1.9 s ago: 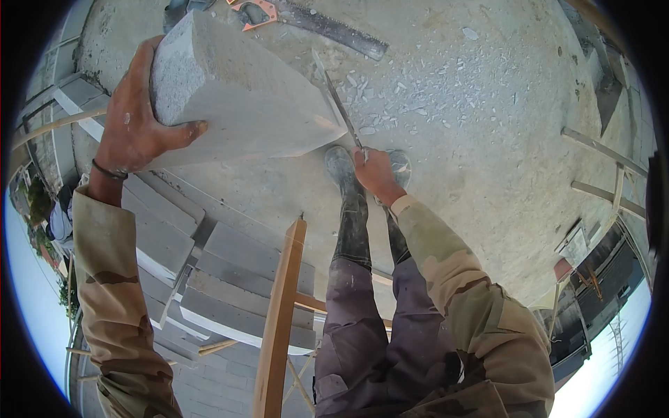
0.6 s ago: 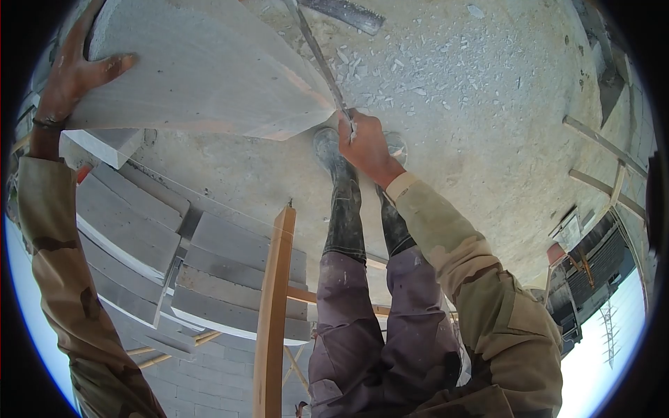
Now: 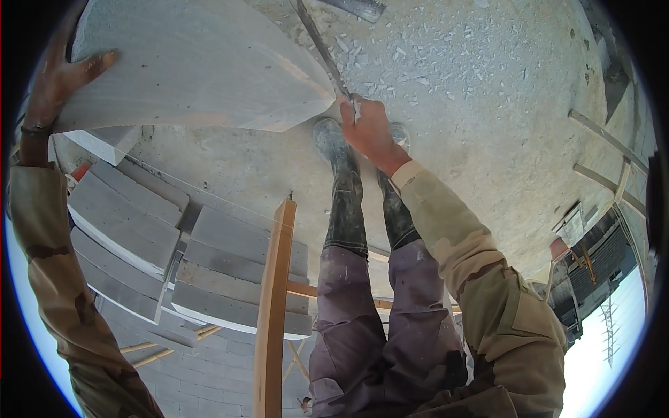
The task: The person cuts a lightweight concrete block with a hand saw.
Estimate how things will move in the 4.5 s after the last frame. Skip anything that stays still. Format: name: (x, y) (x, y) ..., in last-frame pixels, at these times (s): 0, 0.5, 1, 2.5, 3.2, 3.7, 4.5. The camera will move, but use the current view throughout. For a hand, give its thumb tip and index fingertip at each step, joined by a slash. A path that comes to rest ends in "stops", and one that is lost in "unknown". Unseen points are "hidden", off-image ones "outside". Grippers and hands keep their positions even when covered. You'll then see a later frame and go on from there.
grey lightweight concrete block: (190, 68) (189, 65) (184, 71) (266, 207) (262, 208) (271, 194) (231, 97)
dusty machete: (324, 52) (309, 59) (310, 68) (361, 83) (346, 66) (344, 91) (320, 78)
right hand: (339, 103)/(347, 111) (334, 106)/(344, 110) (340, 123)/(348, 130) (362, 152)/(365, 156) (356, 134)/(360, 138) (360, 131)/(366, 136) (347, 129)/(352, 133)

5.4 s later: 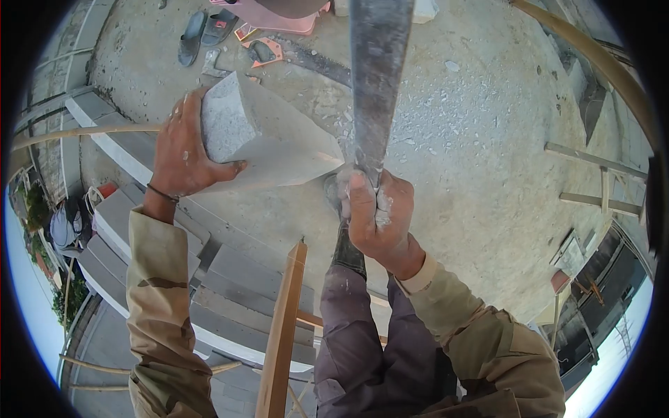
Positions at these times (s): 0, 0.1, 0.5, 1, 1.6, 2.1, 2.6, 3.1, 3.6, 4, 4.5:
grey lightweight concrete block: (263, 136) (262, 139) (255, 177) (274, 210) (261, 209) (261, 209) (268, 218) (289, 231) (284, 231) (281, 232) (275, 231)
dusty machete: (376, 89) (332, 88) (368, 94) (419, 133) (305, 165) (397, 121) (317, 165) (327, 168) (327, 185) (326, 192) (382, 174)
left hand: (232, 161)/(206, 90) (239, 170)/(208, 97) (256, 216)/(221, 147) (274, 246)/(242, 184) (266, 237)/(231, 179) (270, 242)/(236, 180) (276, 254)/(241, 192) (289, 266)/(257, 214) (295, 274)/(264, 222) (301, 283)/(275, 241) (318, 291)/(287, 246)
right hand: (343, 182)/(342, 180) (329, 189)/(333, 188) (355, 221)/(352, 227) (357, 269)/(357, 267) (346, 261)/(350, 262) (347, 276)/(343, 282) (347, 242)/(353, 246) (364, 271)/(365, 270) (353, 262)/(357, 264) (362, 263)/(366, 267) (376, 252)/(376, 258)

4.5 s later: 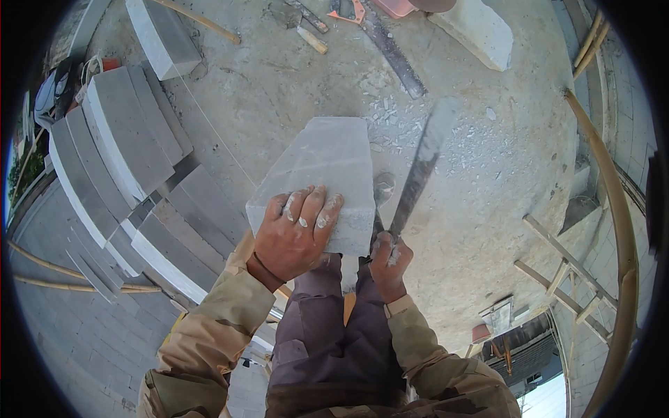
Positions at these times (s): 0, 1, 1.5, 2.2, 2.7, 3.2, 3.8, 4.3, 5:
grey lightweight concrete block: (322, 178) (339, 171) (348, 179) (359, 182) (357, 182) (368, 183) (370, 180) stops
dusty machete: (418, 172) (383, 139) (366, 144) (363, 148) (376, 138) (358, 153) (354, 137) (346, 143) (339, 149)
left hand: (332, 251)/(336, 197) (346, 246)/(333, 203) (353, 249)/(331, 203) (354, 246)/(338, 200) (346, 246)/(337, 200) (355, 248)/(337, 202) (349, 248)/(337, 202) stops
right hand: (383, 235)/(377, 240) (374, 204)/(373, 210) (374, 199)/(373, 204) (373, 198)/(374, 202) (379, 201)/(378, 204) (371, 208)/(372, 213) (366, 186)/(364, 191) (362, 200)/(365, 202) (359, 196)/(362, 196)

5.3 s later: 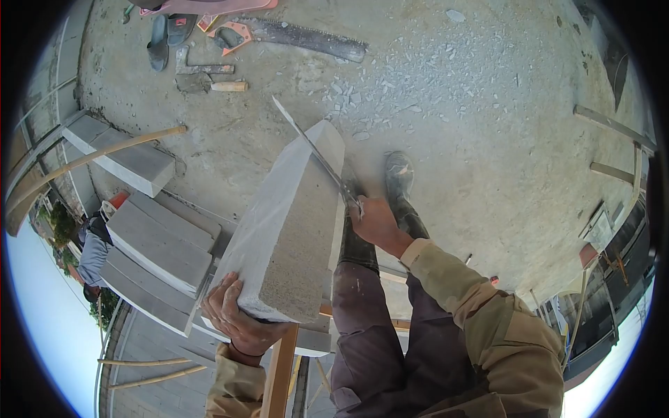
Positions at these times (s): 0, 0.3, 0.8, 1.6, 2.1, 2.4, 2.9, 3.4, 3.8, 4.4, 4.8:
grey lightweight concrete block: (286, 225) (283, 226) (216, 199) (169, 221) (178, 211) (225, 193) (252, 226) (234, 233) (201, 203) (217, 187) (210, 182)
dusty machete: (317, 154) (329, 132) (310, 132) (411, 108) (404, 96) (404, 96) (404, 96) (404, 96) (404, 96) hidden hidden
left hand: (301, 308)/(239, 282) (289, 298)/(223, 268) (210, 251)/(151, 199) (194, 242)/(135, 203) (148, 194)/(142, 202) (165, 225)/(181, 233) (205, 262)/(214, 268) (253, 298)/(275, 284) (265, 243)/(266, 223) (279, 216)/(274, 204) (280, 203)/(282, 198)
right hand: (353, 211)/(359, 207) (355, 180)/(362, 179) (346, 187)/(353, 183) (412, 158)/(428, 141) (310, 188)/(319, 155) (323, 153)/(342, 162) (302, 153)/(302, 154) (195, 166)/(210, 150) (167, 198)/(157, 173) (193, 191)/(167, 167) (145, 171)/(147, 151)

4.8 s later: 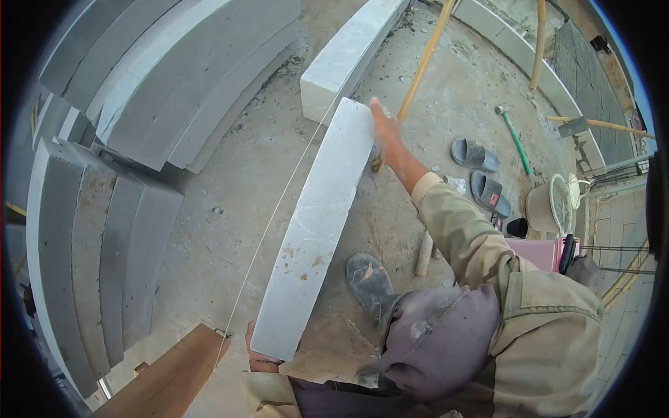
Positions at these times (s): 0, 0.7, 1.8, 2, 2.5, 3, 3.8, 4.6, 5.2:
grey lightweight concrete block: (317, 222) (304, 223) (284, 236) (285, 234) (284, 235) (289, 239) (299, 241) (298, 227) (312, 240)
left hand: (276, 324)/(276, 318) (280, 330)/(266, 318) (225, 320)/(232, 306) (231, 324)/(242, 310) (235, 326)/(245, 311) (241, 327)/(248, 310) (282, 322)/(263, 313) (284, 324)/(256, 316) (280, 331)/(274, 314)
right hand: (371, 101)/(383, 105) (370, 101)/(370, 108) (367, 101)/(360, 104) (368, 100)/(358, 105) (359, 94)/(352, 100) (365, 101)/(360, 105) (372, 103)/(366, 107) (368, 101)/(364, 106) (382, 105)/(387, 112)

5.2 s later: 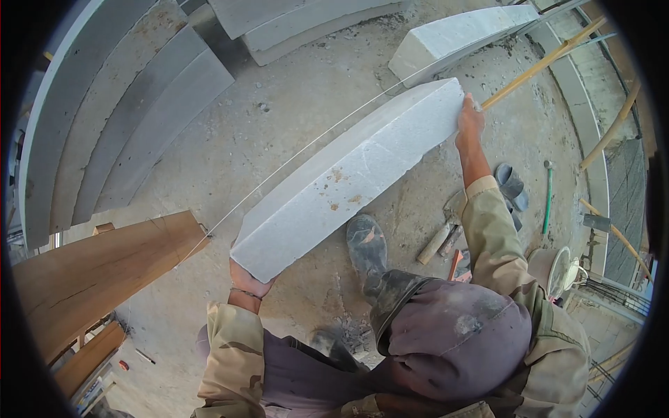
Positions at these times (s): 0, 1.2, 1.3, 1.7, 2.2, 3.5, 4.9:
grey lightweight concrete block: (350, 172) (262, 379) (244, 395) (225, 387) (323, 401) outside outside
dusty machete: hidden (341, 383) (341, 383) hidden hidden (324, 367) (276, 363)
left hand: (272, 249)/(272, 230) outside unknown
right hand: (467, 93)/(465, 102) (384, 256)/(370, 255) (363, 276)/(349, 273) (301, 323)/(300, 325) (423, 255)/(427, 259) (293, 386)/(305, 388) (256, 384)/(260, 385)

